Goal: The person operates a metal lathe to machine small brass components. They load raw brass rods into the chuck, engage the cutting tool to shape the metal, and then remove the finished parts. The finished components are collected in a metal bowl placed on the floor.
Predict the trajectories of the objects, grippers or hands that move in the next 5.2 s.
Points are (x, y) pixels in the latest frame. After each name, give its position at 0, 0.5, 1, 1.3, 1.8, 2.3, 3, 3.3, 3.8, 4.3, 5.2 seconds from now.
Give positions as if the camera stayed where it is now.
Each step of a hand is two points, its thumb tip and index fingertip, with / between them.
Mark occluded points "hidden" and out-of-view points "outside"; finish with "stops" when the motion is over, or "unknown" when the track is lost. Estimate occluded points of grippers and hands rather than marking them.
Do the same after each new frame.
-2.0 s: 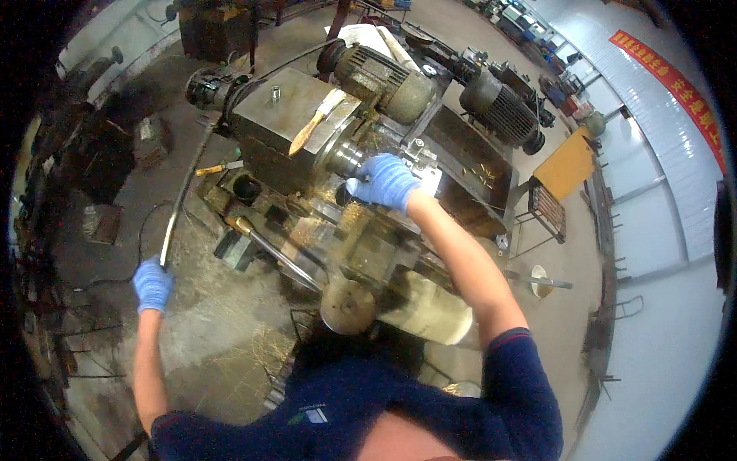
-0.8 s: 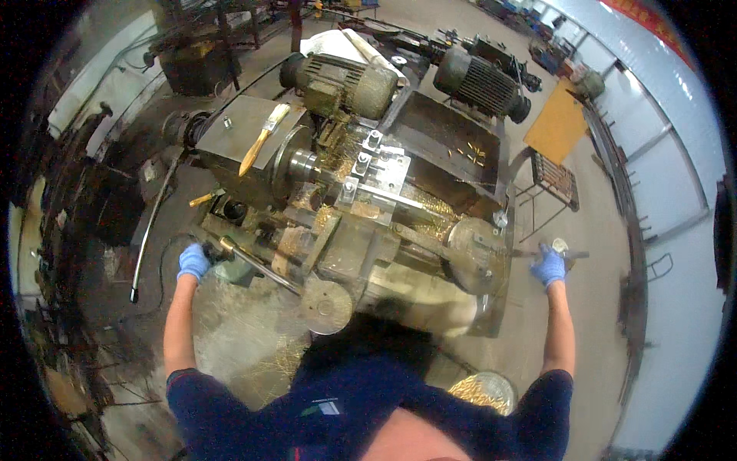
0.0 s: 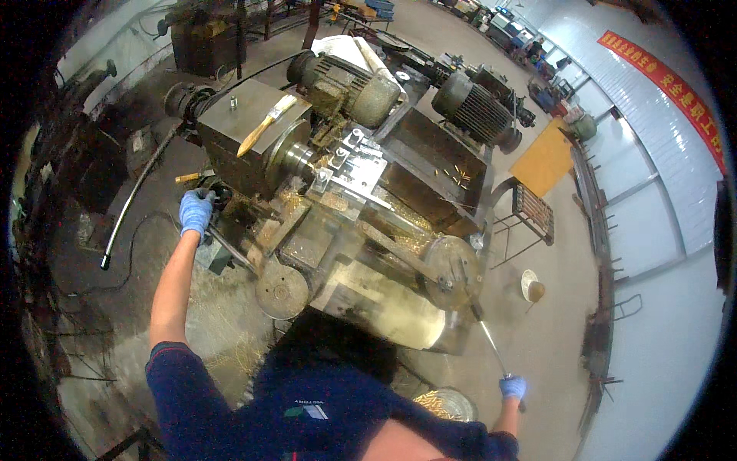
short brass-tipped feed lever on round disc: (230, 249) (226, 246) (226, 245) (230, 247) (210, 303) (205, 299) (206, 294) (206, 292) (213, 294) stops
long dark-handled feed lever on round disc: (489, 338) (486, 343) (484, 347) (501, 317) (495, 314) (490, 331) (491, 334) (490, 331) (495, 334) (492, 335) (490, 341)
steel tool slide with bolted cutters: (352, 168) (344, 168) (356, 168) (369, 171) (365, 185) (361, 187) (366, 192) (363, 196) (346, 179) stops
left hand: (212, 193)/(206, 193) (211, 190)/(207, 192) (211, 193)/(206, 195) (209, 199)/(203, 202) (178, 280)/(178, 285) (171, 277)/(172, 282) (174, 275)/(174, 278) (175, 271)/(174, 275) (212, 261)/(207, 259) stops
right hand: (503, 382)/(509, 385) (498, 388)/(502, 391) (489, 377)/(495, 380) (510, 321)/(515, 324) (513, 331)/(520, 330) (517, 361)/(524, 363) (516, 371)/(522, 373) (515, 371)/(520, 374) (512, 375)/(518, 378) (510, 380)/(517, 383) (505, 387)/(512, 390)

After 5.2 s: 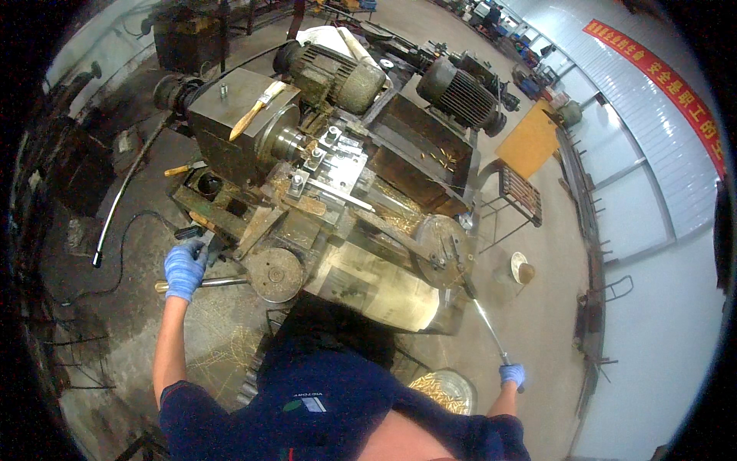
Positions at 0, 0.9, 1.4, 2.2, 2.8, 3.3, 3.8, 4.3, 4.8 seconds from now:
short brass-tipped feed lever on round disc: (207, 282) (207, 282) (207, 282) (204, 292) (222, 334) (223, 333) (229, 320) (249, 300) (248, 300)
long dark-handled feed lever on round disc: (485, 323) (484, 327) (482, 330) (494, 285) (494, 278) (490, 290) (487, 306) (486, 316) (485, 320)
steel tool slide with bolted cutters: (334, 165) (337, 163) (338, 165) (338, 176) (325, 195) (325, 191) (327, 184) (331, 176) (327, 177)
left hand: (204, 249)/(200, 246) (204, 249)/(200, 245) (204, 248)/(200, 244) (173, 275)/(171, 279) (194, 335)/(198, 347) (196, 340)/(201, 350) (212, 325)/(208, 331) (258, 308)/(243, 308) (257, 310)/(249, 307)
right hand: (503, 368)/(510, 371) (497, 376)/(505, 380) (494, 383)/(500, 387) (508, 285)/(514, 287) (505, 276)/(509, 279) (504, 295)/(507, 298) (497, 315)/(501, 321) (499, 343)/(505, 345) (506, 359)/(513, 363)

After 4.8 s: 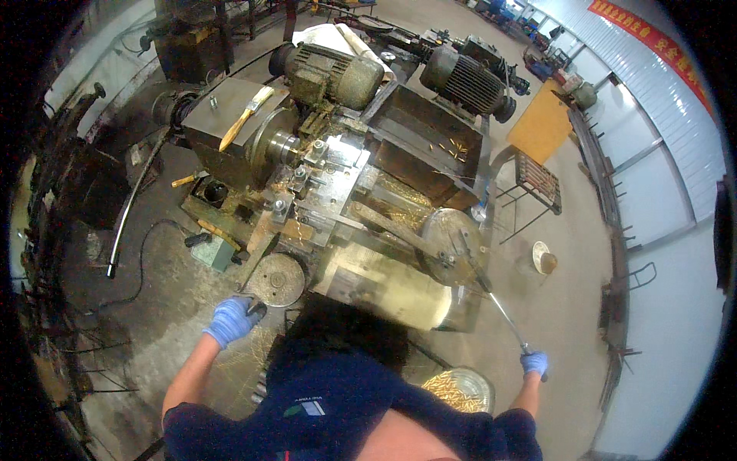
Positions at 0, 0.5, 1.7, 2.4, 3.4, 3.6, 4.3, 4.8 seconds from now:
short brass-tipped feed lever on round disc: (254, 304) (253, 305) (254, 309) (233, 341) (230, 243) (225, 244) (223, 244) (233, 243)
long dark-handled feed lever on round disc: (503, 315) (502, 316) (498, 326) (504, 274) (504, 277) (495, 305) (501, 286) (521, 259)
steel tool slide with bolted cutters: (329, 176) (329, 177) (329, 177) (333, 181) (345, 151) (333, 147) (335, 149) (352, 156)
left hand: (263, 314)/(256, 311) (262, 314)/(255, 311) (262, 316)/(256, 314) (205, 341)/(211, 349) (205, 191)/(208, 197) (200, 190)/(203, 195) (198, 189)/(202, 197) (200, 234)/(195, 228)
right hand: (524, 356)/(532, 359) (521, 361)/(529, 364) (512, 377)/(520, 381) (514, 275)/(520, 274) (512, 286)/(518, 287) (498, 315)/(506, 322) (506, 290)/(512, 297) (481, 292)/(499, 284)

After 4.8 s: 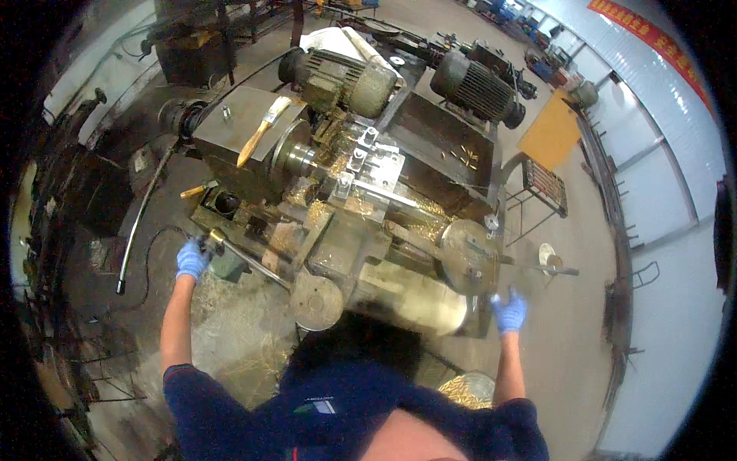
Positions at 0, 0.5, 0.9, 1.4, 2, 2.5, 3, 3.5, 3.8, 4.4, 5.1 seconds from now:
long chrome clamp lever with black tip: (139, 214) (139, 214) (139, 214) (139, 214) (145, 204) (141, 205) (175, 210) (167, 228) stops
wooden-handled paintbrush: (263, 129) (263, 129) (263, 129) (263, 129) (263, 129) (263, 129) (263, 129) (263, 129) (261, 135) (316, 160) (326, 135)
small brass rod: (324, 167) (324, 167) (324, 167) (324, 167) (324, 167) (324, 167) (322, 165) (450, 199) hidden hidden hidden
left hand: (212, 247)/(206, 241) (218, 253)/(212, 242) (221, 260)/(216, 256) (171, 234)/(167, 229) (132, 261)/(122, 254) (126, 268)/(119, 267) (171, 286)/(160, 288) (231, 169)/(213, 138) (261, 162)/(252, 137) (308, 174)/(308, 155) (329, 138)/(329, 129)
right hand: (495, 298)/(512, 290) (465, 336)/(470, 337) (447, 315)/(455, 310) (341, 212)/(359, 194) (442, 182)/(454, 170) (333, 184)/(346, 170) (306, 182)/(329, 175) (439, 210)/(452, 195) (438, 287)/(448, 278) (448, 298)/(456, 291) (454, 310)/(462, 305)

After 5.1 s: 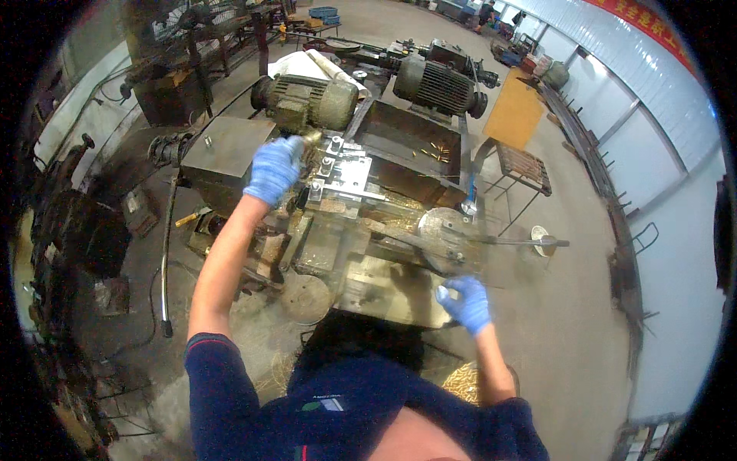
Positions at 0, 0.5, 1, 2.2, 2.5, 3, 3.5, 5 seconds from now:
wooden-handled paintbrush: (297, 149) (302, 155) (257, 122) (234, 150) stops
small brass rod: hidden hidden hidden hidden (466, 366) (433, 302) (377, 285) (299, 179)
left hand: (300, 150)/(299, 143) (307, 157)/(305, 152) (255, 140)/(253, 121) (177, 176)/(167, 163) (171, 187)/(162, 174) (354, 250)/(359, 248) (381, 278)/(377, 288) (176, 304)/(174, 307)
right hand: (439, 292)/(447, 287) (444, 301)/(452, 299) (456, 313)/(465, 310) (463, 374)/(466, 370) (466, 370)/(472, 371) (445, 316)/(446, 302) (382, 304)/(385, 290) (290, 197)/(301, 188)

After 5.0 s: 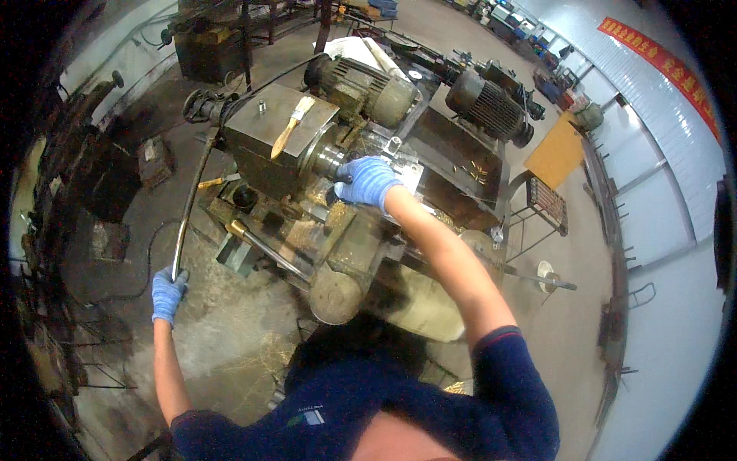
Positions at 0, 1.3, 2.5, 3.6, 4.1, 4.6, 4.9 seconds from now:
long chrome clamp lever with black tip: (189, 207) (158, 196) stops
short brass-tipped feed lever on round disc: (271, 252) (271, 252) (265, 254) (263, 248) (273, 259) (250, 304) (248, 303)
long dark-handled feed lever on round disc: (532, 278) (532, 278) (510, 333) (508, 339) (530, 292) (521, 309) (516, 316)
steel tool slide with bolted cutters: (400, 173) (400, 173) (384, 171) (387, 171) (397, 179) (387, 193) (387, 191)
left hand: (185, 271)/(183, 274) (220, 250)/(217, 245) (239, 196)/(234, 198) (240, 195)/(234, 196) (236, 214)/(230, 217) (206, 287)/(208, 293) (206, 286)/(207, 292)
right hand: (339, 188)/(351, 181) (505, 277)/(511, 276) (524, 375)/(531, 378) (514, 374)/(520, 377) (538, 294)/(545, 294) (530, 321)/(538, 318) (539, 343)/(544, 344)

